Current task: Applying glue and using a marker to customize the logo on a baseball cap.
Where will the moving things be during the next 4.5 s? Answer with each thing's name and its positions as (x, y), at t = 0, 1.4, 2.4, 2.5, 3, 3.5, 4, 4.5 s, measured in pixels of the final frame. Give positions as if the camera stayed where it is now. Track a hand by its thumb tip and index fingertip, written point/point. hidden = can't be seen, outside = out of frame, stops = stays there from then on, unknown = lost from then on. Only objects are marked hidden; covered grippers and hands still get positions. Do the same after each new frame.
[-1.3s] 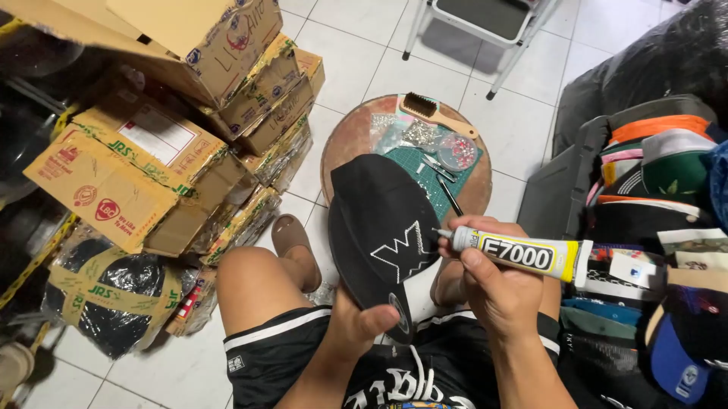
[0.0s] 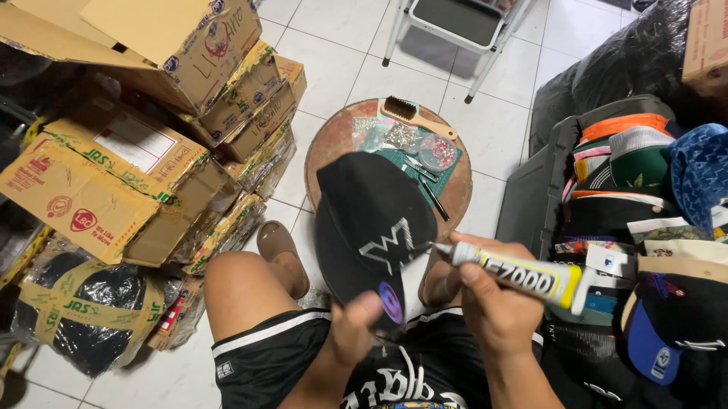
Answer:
black baseball cap with white outline logo: (373, 233) (363, 174) stops
E7000 glue tube: (519, 273) (459, 201) (466, 209) (469, 209) (467, 218) (474, 220) (471, 220) (464, 229)
left hand: (366, 315)/(369, 299) (414, 201)/(414, 189) (401, 198)/(410, 197) (401, 197)/(412, 196) (401, 201)/(407, 199) (395, 204)/(400, 200) (406, 215)/(408, 209) (402, 211)/(402, 210)
right hand: (467, 270)/(475, 252) (436, 206)/(430, 195) (424, 208)/(432, 202) (421, 208)/(430, 203) (425, 210)/(437, 205) (436, 218)/(444, 211) (438, 224)/(443, 214) (434, 225)/(430, 219)

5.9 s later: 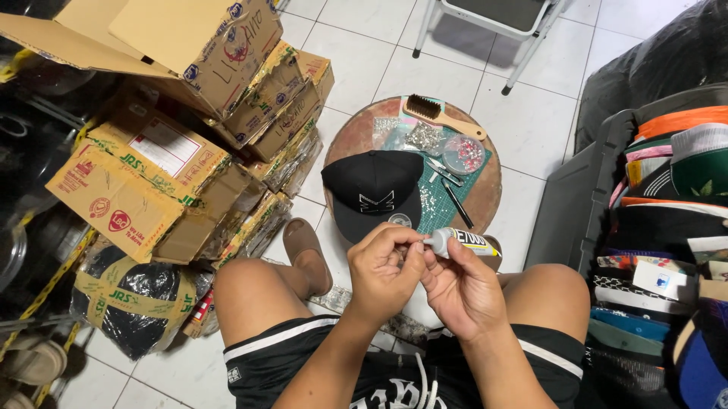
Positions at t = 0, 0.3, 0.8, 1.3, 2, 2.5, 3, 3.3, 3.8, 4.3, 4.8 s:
black baseball cap with white outline logo: (373, 193) (373, 193) (373, 193) (373, 193) (372, 196) (370, 182) (331, 207) (289, 293) (251, 358) (285, 331) (283, 330)
E7000 glue tube: (464, 243) (454, 242) (439, 247) (478, 231) (495, 234) (494, 233) (511, 239) (512, 279) (512, 321) (506, 342) (502, 344)
left hand: (420, 239)/(426, 239) (429, 248)/(434, 249) (425, 255)/(429, 265) (319, 244)/(321, 254) (357, 231)/(338, 241) (356, 206)/(345, 207) (317, 227)/(332, 200) (328, 282)/(367, 239) (339, 322)/(357, 259) (345, 334)/(353, 270) (347, 337)/(356, 274)
right hand: (454, 242)/(439, 239) (456, 239)/(442, 238) (446, 244)/(430, 241) (483, 228)/(468, 227) (469, 236)/(464, 228) (468, 235)/(464, 224) (470, 241)/(473, 217) (449, 272)/(463, 250) (435, 295)/(448, 280) (427, 306)/(445, 298) (425, 307)/(443, 297)

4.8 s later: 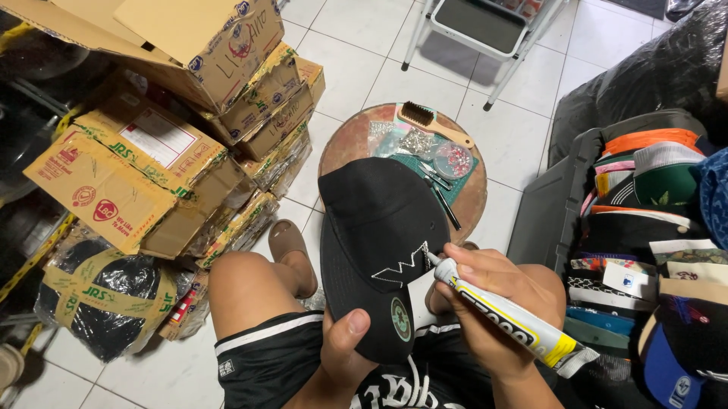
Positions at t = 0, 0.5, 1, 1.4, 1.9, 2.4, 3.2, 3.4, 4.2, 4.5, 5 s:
black baseball cap with white outline logo: (379, 249) (379, 249) (378, 250) (379, 252) (382, 251) (382, 251) (385, 252) (386, 251) (396, 252) (402, 251) (407, 247)
E7000 glue tube: (510, 315) (506, 318) (503, 322) (500, 323) (499, 323) (497, 322) (487, 324) stops
left hand: (360, 316)/(365, 260) (358, 318)/(363, 263) (360, 318)/(362, 267) (379, 328)/(368, 316) (381, 324)/(372, 321) (376, 326)/(368, 310) (373, 322)/(366, 294) (383, 325)/(370, 320) (359, 309)/(363, 249) (369, 311)/(372, 252) (365, 303)/(384, 246)
right hand: (437, 285)/(455, 274) (435, 289)/(453, 278) (439, 295)/(455, 278) (449, 299)/(459, 277) (448, 299)/(456, 276) (447, 299)/(455, 278) (438, 292)/(451, 276) (438, 293)/(452, 277) (445, 299)/(451, 279) (443, 292)/(453, 279) (454, 300)/(453, 279)

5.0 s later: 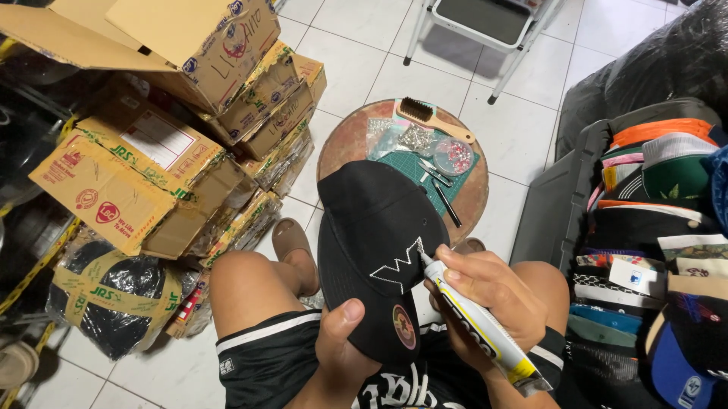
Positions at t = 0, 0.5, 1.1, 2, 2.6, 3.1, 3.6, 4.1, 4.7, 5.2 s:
left hand: (355, 304)/(375, 246) (354, 302)/(380, 242) (364, 309)/(367, 252) (352, 292)/(405, 255) (354, 296)/(400, 258) (350, 293)/(398, 256) (351, 291)/(390, 245) (354, 289)/(398, 244) (353, 286)/(419, 252) (351, 281)/(408, 244)
right hand: (445, 300)/(445, 279) (443, 300)/(442, 279) (439, 294)/(448, 278) (449, 318)/(450, 278) (471, 337)/(453, 282) (471, 340)/(450, 283) (463, 345)/(454, 282) (462, 329)/(456, 282) (448, 313)/(450, 285) (454, 319)/(455, 281)

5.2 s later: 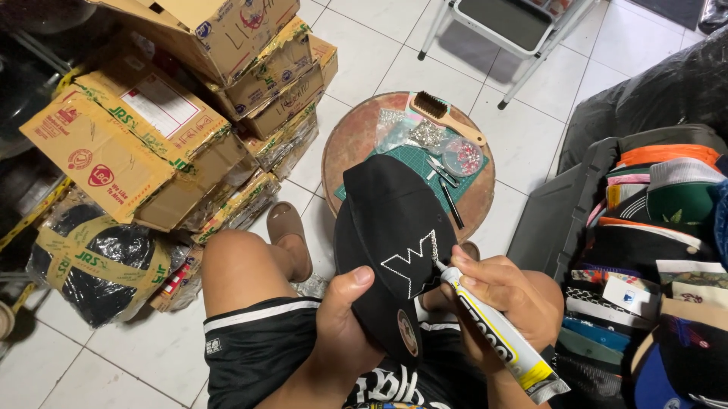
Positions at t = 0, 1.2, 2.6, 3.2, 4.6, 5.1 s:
black baseball cap with white outline logo: (390, 247) (392, 242) (390, 245) (389, 246) (385, 248) (384, 226)
E7000 glue tube: (500, 331) (506, 324) (506, 324) (505, 324) (503, 320) (530, 301)
left hand: (367, 273)/(428, 241) (371, 257)/(427, 232) (358, 244)/(408, 221) (359, 242)/(406, 221) (360, 246)/(405, 226) (373, 238)/(397, 212)
right hand: (463, 321)/(470, 283) (449, 289)/(465, 284) (439, 287)/(457, 275) (439, 285)/(456, 271) (446, 281)/(460, 283) (465, 280)/(472, 272)

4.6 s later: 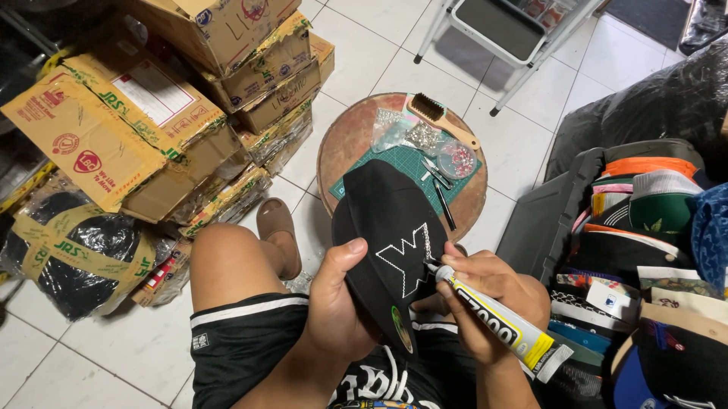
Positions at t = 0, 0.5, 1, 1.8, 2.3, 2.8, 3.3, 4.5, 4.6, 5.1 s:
black baseball cap with white outline logo: (386, 245) (384, 224) (355, 211) (356, 214) (361, 208) (380, 221) (381, 223) (392, 235) stops
E7000 glue tube: (499, 319) (528, 301) (610, 200) (645, 167) (466, 252) (543, 236) (605, 223) (507, 287) (505, 286) (497, 287)
left hand: (361, 243)/(406, 224) (373, 236)/(397, 211) (333, 228)/(351, 198) (301, 208)/(334, 184) (328, 222)/(360, 200) (333, 220)/(362, 193) (333, 217)/(362, 188) (381, 269)/(399, 228) (385, 268)/(403, 222) (385, 271)/(403, 224)
right hand: (443, 281)/(458, 282) (464, 279)/(471, 271) (620, 198)/(621, 192) (649, 152)/(650, 140) (429, 289)/(407, 269) (682, 161)/(678, 139) (584, 202)/(578, 207) (446, 254)/(451, 233) (444, 250)/(450, 230) (441, 248)/(449, 231)

